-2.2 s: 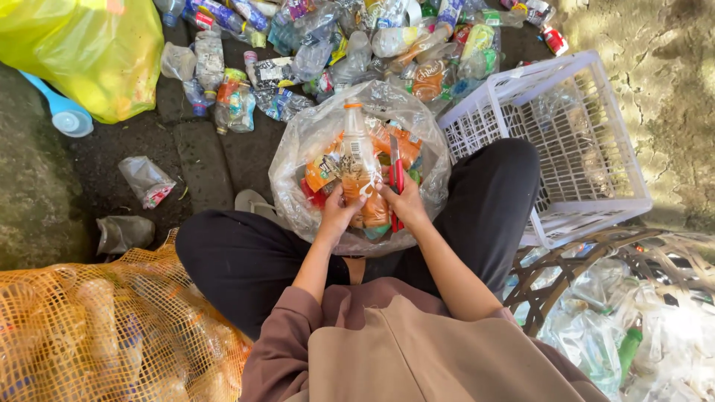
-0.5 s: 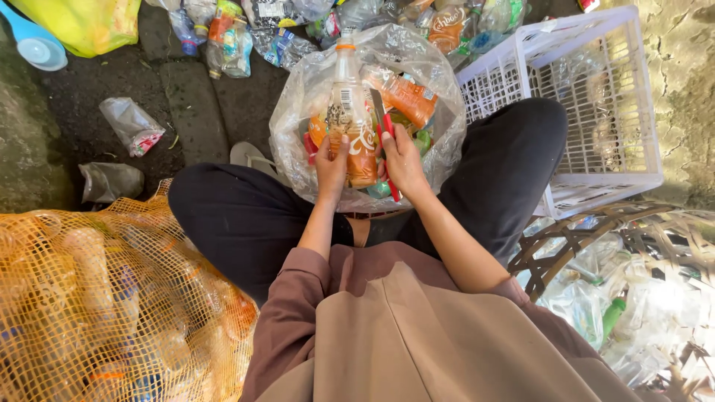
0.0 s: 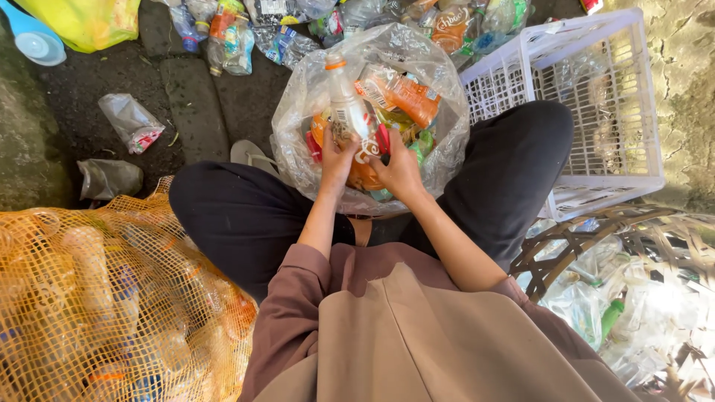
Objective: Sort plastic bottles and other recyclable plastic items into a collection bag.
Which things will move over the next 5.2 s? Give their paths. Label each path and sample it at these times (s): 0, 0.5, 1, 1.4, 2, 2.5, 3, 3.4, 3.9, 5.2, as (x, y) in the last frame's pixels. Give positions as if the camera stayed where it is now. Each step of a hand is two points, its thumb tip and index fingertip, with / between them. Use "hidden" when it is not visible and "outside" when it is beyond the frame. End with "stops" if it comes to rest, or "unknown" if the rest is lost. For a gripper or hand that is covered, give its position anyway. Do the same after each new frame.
red-handled knife: (382, 138) (379, 131) (374, 136) (372, 141) (362, 156) (365, 163) (367, 172) (372, 175) (395, 159) (380, 140)
clear bottle with orange neck ring: (352, 121) (351, 123) (347, 128) (346, 128) (328, 124) (317, 123) (306, 117) (306, 118) (320, 112) (347, 127)
orange and white bottle label: (356, 141) (355, 144) (351, 149) (349, 146) (337, 142) (330, 140) (323, 134) (324, 134) (332, 134) (348, 148)
left hand: (360, 135)/(336, 117) (352, 135)/(330, 116) (351, 138)/(325, 116) (352, 138)/(322, 116) (332, 128)/(311, 115) (321, 125)/(315, 120) (305, 122)/(303, 119) (304, 118)/(301, 117) (322, 118)/(308, 108) (340, 132)/(324, 115)
right hand: (365, 157)/(381, 138) (380, 143)/(377, 132) (374, 143)/(377, 148) (368, 152)/(374, 151) (363, 167)/(369, 166) (364, 177)/(373, 172) (372, 185)/(377, 183) (380, 190)/(384, 190) (393, 171)/(399, 171) (377, 148)/(378, 152)

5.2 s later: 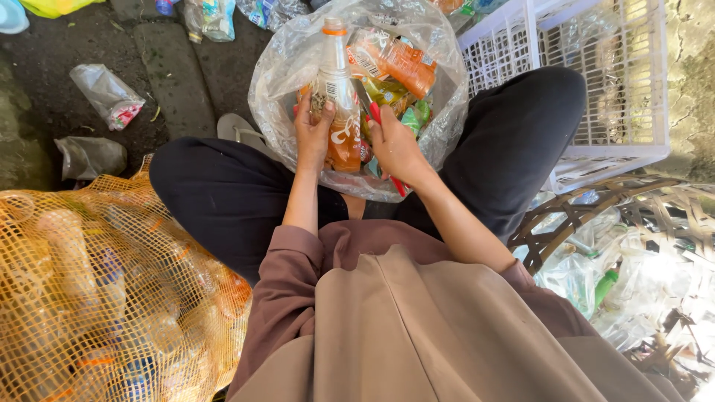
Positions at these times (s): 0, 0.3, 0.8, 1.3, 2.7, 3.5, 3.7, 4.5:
red-handled knife: (375, 114) (375, 111) (367, 102) (375, 117) (392, 95) (363, 125) (365, 129) (402, 98)
clear bottle with orange neck ring: (340, 100) (344, 101) (337, 99) (334, 87) (352, 80) (316, 32) (309, 21) (336, 78)
orange and white bottle label: (342, 123) (345, 124) (340, 122) (337, 110) (350, 105) (326, 54) (322, 46) (339, 96)
left hand: (332, 106)/(315, 88) (336, 110)/(319, 91) (332, 104)/(316, 85) (329, 93)/(311, 74) (350, 81)/(333, 59) (311, 28)/(283, 12) (299, 16)/(275, 2) (318, 71)/(322, 68)
right hand: (372, 123)/(373, 126) (368, 124)/(368, 125) (366, 112)/(367, 115) (368, 127)/(372, 127) (387, 106)/(384, 109) (364, 145)/(371, 134) (367, 150)/(375, 137) (377, 108)/(381, 103)

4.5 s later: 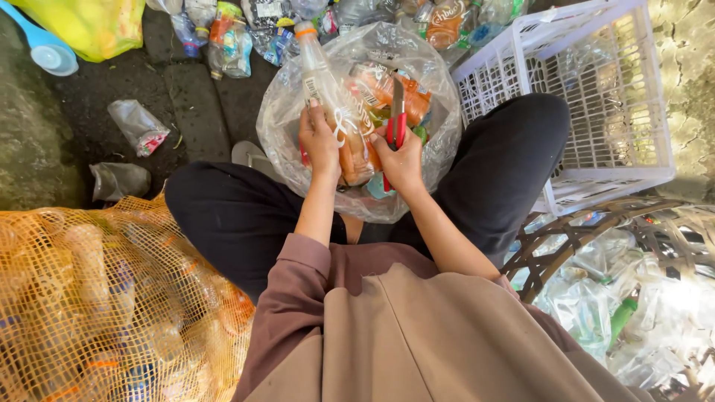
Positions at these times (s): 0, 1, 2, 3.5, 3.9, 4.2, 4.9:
red-handled knife: (397, 126) (384, 142) (676, 187) outside (463, 11) (465, 28) (448, 48)
clear bottle with orange neck ring: (335, 109) (352, 120) outside hidden hidden hidden hidden
orange and white bottle label: (338, 125) (333, 138) (337, 138) (328, 129) (325, 134) stops
left hand: (319, 104)/(323, 101) (320, 121)/(327, 117) (381, 152)/(384, 134) (363, 137)/(362, 121) (350, 121)/(346, 109) (353, 135)/(343, 114) (348, 137)/(343, 121)
right hand: (373, 135)/(377, 131) (364, 160)/(374, 158) outside outside (452, 2)/(450, 12) (458, 29)/(459, 14) (446, 26)/(445, 31)

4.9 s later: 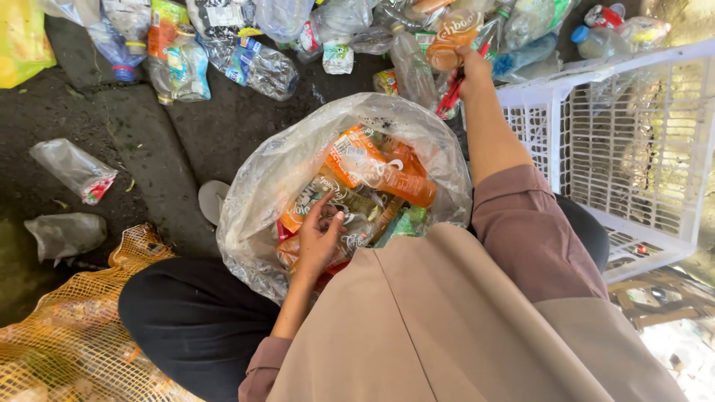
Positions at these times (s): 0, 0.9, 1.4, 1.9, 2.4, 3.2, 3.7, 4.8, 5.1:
red-handled knife: (464, 74) (431, 251) (394, 246) (393, 240) (374, 240) (365, 240) (355, 250) (343, 273) (344, 275)
clear bottle with orange neck ring: (456, 33) (375, 148) (362, 180) (342, 182) (341, 182) (335, 196) (320, 187) (284, 178) (280, 170)
orange and white bottle label: (452, 39) (380, 176) (362, 199) (345, 199) (341, 200) (336, 213) (324, 206) (294, 198) (293, 189)
left hand: (340, 217)/(334, 192) (323, 246)/(349, 216) (371, 276)/(357, 246) (342, 248)/(336, 234) (337, 245)/(330, 237) (327, 253)/(324, 255) (315, 243)/(310, 240) (280, 238)/(276, 234) (277, 227)/(273, 221)
right hand: (463, 45)/(461, 51) (409, 239)/(411, 234) (367, 253)/(376, 242) (385, 243)/(392, 225) (373, 249)/(374, 237) (363, 253)/(368, 246) (351, 266)/(357, 261) (345, 288)/(352, 280) (347, 290)/(353, 283)

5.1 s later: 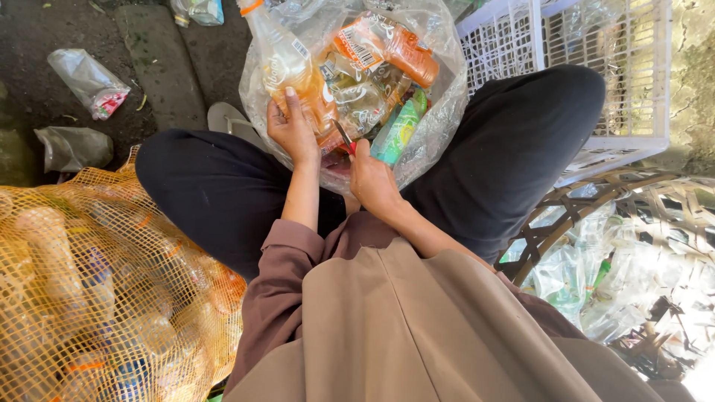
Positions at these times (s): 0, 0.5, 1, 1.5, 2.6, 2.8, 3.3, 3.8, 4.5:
red-handled knife: (350, 145) (363, 128) (352, 147) (372, 93) (380, 129) (376, 116) (383, 107) (380, 88) (386, 111)
clear bottle with orange neck ring: (288, 69) (296, 61) (288, 76) (325, 79) (320, 74) (325, 75) (328, 81) (338, 85) (340, 88)
orange and white bottle label: (299, 89) (305, 81) (300, 93) (329, 100) (323, 95) (329, 93) (331, 100) (340, 104) (338, 107)
left hand: (289, 91)/(285, 91) (292, 86)/(290, 85) (284, 92)/(287, 93) (321, 96)/(318, 98) (315, 92)/(312, 90) (319, 98)/(316, 93) (321, 101)/(323, 103) (319, 102)/(328, 112) (319, 102)/(324, 95)
right hand: (353, 158)/(358, 156) (361, 141)/(368, 139) (355, 162)/(361, 159) (368, 107)/(375, 101) (359, 139)/(376, 134) (351, 127)/(367, 116) (370, 109)/(378, 109) (363, 101)/(377, 89) (369, 109)/(370, 114)

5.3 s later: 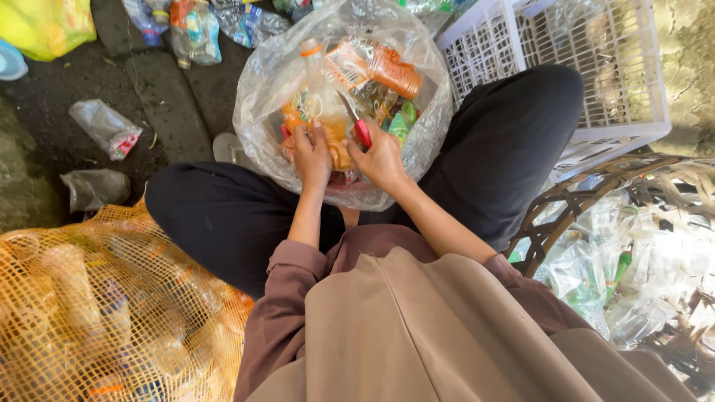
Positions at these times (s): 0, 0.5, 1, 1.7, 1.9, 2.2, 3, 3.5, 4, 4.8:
red-handled knife: (360, 130) (363, 131) (424, 123) (661, 164) (600, 114) (516, 45) outside outside outside outside
clear bottle with orange neck ring: (326, 106) (333, 109) (401, 74) (704, 141) hidden hidden hidden hidden hidden hidden
orange and white bottle label: (328, 128) (323, 131) (307, 114) (328, 122) (328, 123) (328, 121) (327, 136) (310, 156) stops
crushed bottle with black and white label: outside outside outside outside outside outside outside outside outside (263, 1)
left hand: (318, 124)/(315, 133) (307, 128)/(306, 138) (308, 121)/(300, 129) (355, 149)/(343, 146) (355, 150)/(344, 147) (360, 145)/(345, 138) (374, 88)/(358, 71) outside (246, 4)/outside (273, 17)/outside
right hand: (345, 145)/(353, 137) (349, 140)/(359, 139) (408, 104)/(411, 110) (714, 134)/(699, 153) unknown

